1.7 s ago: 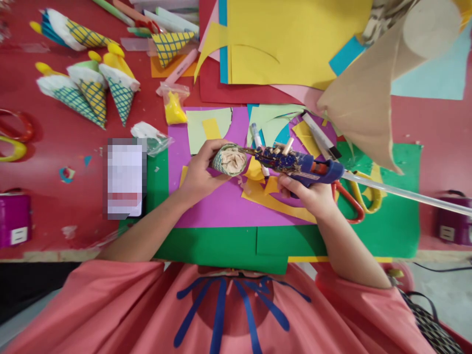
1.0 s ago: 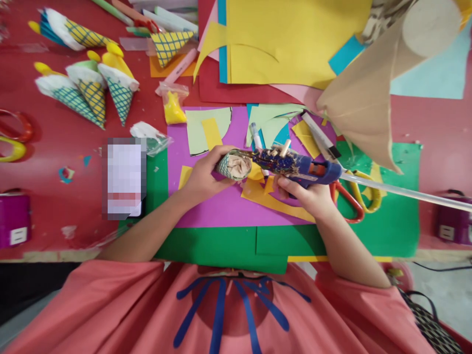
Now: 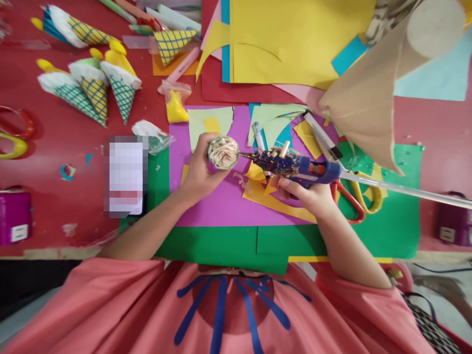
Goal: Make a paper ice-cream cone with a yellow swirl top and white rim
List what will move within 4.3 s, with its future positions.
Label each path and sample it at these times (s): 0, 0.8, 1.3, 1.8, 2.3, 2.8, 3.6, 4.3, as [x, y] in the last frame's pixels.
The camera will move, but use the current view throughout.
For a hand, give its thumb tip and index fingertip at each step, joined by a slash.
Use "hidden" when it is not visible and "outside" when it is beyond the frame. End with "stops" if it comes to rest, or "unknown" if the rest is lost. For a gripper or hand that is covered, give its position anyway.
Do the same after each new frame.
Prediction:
green crosshatched paper cone: [223, 152] [226, 159] [230, 163] [224, 150] [226, 151] [233, 161] [234, 166] [233, 166]
blue hot glue gun: [301, 168] [302, 166] [297, 168] [299, 166] [465, 164] [422, 172] [423, 182] [423, 182]
left hand: [235, 167]/[223, 141] [237, 167]/[227, 147] [237, 169]/[231, 152] [235, 163]/[223, 143] [238, 163]/[226, 144] [242, 171]/[233, 153] [242, 175]/[234, 155] [239, 173]/[235, 155]
right hand: [273, 180]/[279, 184] [276, 178]/[280, 181] [273, 181]/[276, 185] [276, 179]/[277, 179] [465, 176]/[459, 197] [402, 165]/[394, 159] [251, 170]/[239, 164] [244, 163]/[229, 160]

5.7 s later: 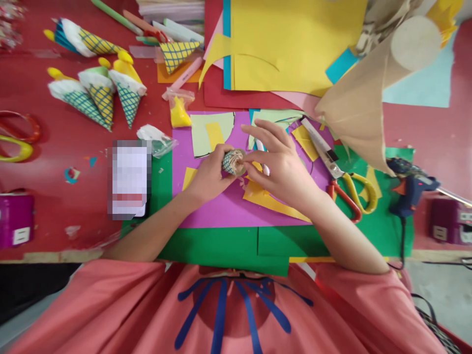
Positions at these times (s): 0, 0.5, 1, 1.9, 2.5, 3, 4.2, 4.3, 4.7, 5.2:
curled yellow paper piece: [255, 168] [255, 168] [255, 168] [255, 168] [259, 171] [252, 145] [245, 157] stops
right hand: [247, 162]/[239, 167] [246, 160]/[241, 163] [249, 161]/[238, 162] [267, 144]/[259, 154] [260, 166]/[252, 170] [265, 144]/[250, 140] [258, 151]/[250, 159] [257, 150]/[249, 158] [250, 153]/[245, 160] [246, 150]/[247, 160]

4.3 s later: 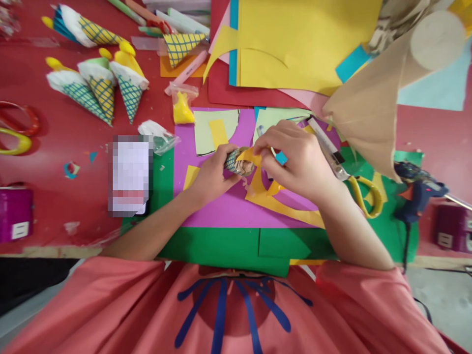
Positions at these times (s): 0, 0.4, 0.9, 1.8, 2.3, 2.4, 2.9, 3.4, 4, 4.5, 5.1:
green crosshatched paper cone: [236, 161] [235, 161] [235, 161] [235, 162] [231, 158] [230, 157] [229, 156] [228, 155] [231, 157] [232, 153] [232, 153]
curled yellow paper piece: [250, 157] [247, 156] [247, 155] [246, 154] [244, 154] [242, 153] [241, 153] [241, 155] [244, 156] [248, 152] [243, 150]
left hand: [243, 174]/[237, 151] [239, 173]/[236, 152] [238, 172]/[235, 151] [236, 171]/[235, 150] [236, 170]/[232, 147] [236, 168]/[231, 146] [234, 166]/[231, 144] [233, 166]/[230, 144] [234, 167]/[232, 146] [239, 166]/[238, 140] [231, 164]/[235, 142]
right hand: [263, 151]/[254, 159] [256, 153]/[250, 161] [252, 150]/[251, 161] [249, 156]/[245, 160] [249, 160]/[239, 156] [246, 159]/[238, 155] [243, 156]/[236, 152] [246, 153]/[237, 152] [249, 158]/[240, 158] [255, 156]/[240, 158] [245, 153]/[246, 164]

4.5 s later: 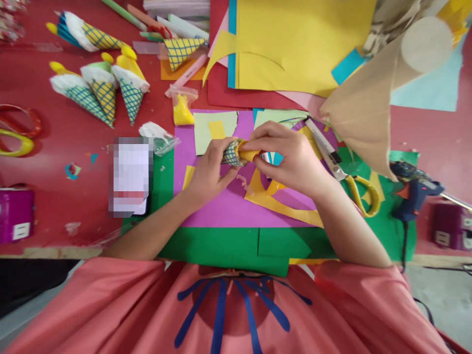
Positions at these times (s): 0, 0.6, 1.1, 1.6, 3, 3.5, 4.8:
green crosshatched paper cone: [231, 153] [231, 153] [232, 153] [230, 153] [228, 155] [222, 163] [220, 168]
curled yellow paper piece: [246, 152] [241, 151] [241, 150] [238, 149] [238, 153] [227, 166] [230, 171]
left hand: [238, 166]/[237, 141] [230, 165]/[234, 143] [228, 166]/[234, 143] [228, 163]/[232, 142] [237, 168]/[232, 142] [238, 184]/[233, 157] [240, 181]/[231, 163]
right hand: [253, 156]/[239, 158] [244, 153]/[244, 164] [243, 155]/[240, 160] [242, 158]/[235, 162] [246, 152]/[243, 157] [234, 171]/[233, 172] [249, 150]/[261, 169]

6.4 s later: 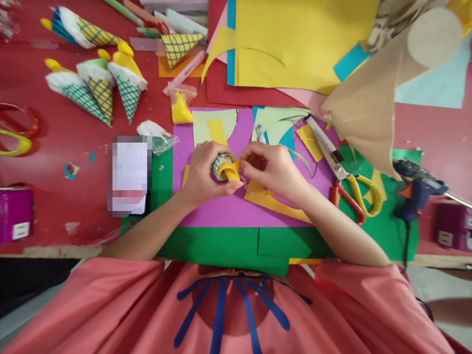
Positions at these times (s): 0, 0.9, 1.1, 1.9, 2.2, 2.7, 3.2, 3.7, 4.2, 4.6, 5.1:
left hand: [244, 184]/[231, 160] [241, 184]/[229, 158] [241, 185]/[228, 157] [249, 192]/[234, 162] [249, 194]/[236, 166] [251, 196]/[236, 168] [246, 191]/[236, 168] [233, 193]/[236, 165] [242, 198]/[238, 166] [244, 195]/[237, 166] [246, 200]/[236, 154]
right hand: [243, 165]/[243, 168] [238, 157]/[238, 158] [237, 160]/[237, 162] [240, 164]/[247, 162] [241, 165]/[247, 170] [241, 163]/[244, 171] [239, 158]/[242, 162] [239, 160]/[251, 176] [234, 162]/[244, 180] [236, 164]/[242, 179] [238, 167]/[242, 178]

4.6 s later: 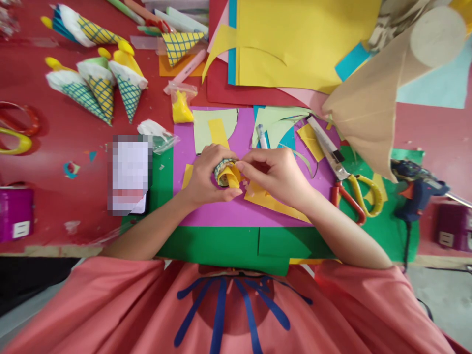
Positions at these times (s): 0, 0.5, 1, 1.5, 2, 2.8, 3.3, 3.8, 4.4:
green crosshatched paper cone: [222, 170] [222, 168] [223, 167] [222, 167] [222, 168] [221, 165] [224, 169] [228, 177] [226, 179]
left hand: [245, 195]/[237, 165] [246, 200]/[236, 154] [247, 198]/[236, 150] [247, 198]/[236, 151] [248, 196]/[237, 154] [245, 190]/[234, 152] [250, 192]/[238, 162] [254, 195]/[236, 172] [253, 192]/[238, 175]
right hand: [237, 163]/[243, 178] [238, 166]/[243, 178] [241, 165]/[246, 177] [243, 176]/[243, 175] [242, 173]/[246, 171] [240, 167]/[238, 171] [243, 165]/[241, 170] [247, 166]/[244, 171] [242, 164]/[241, 167]

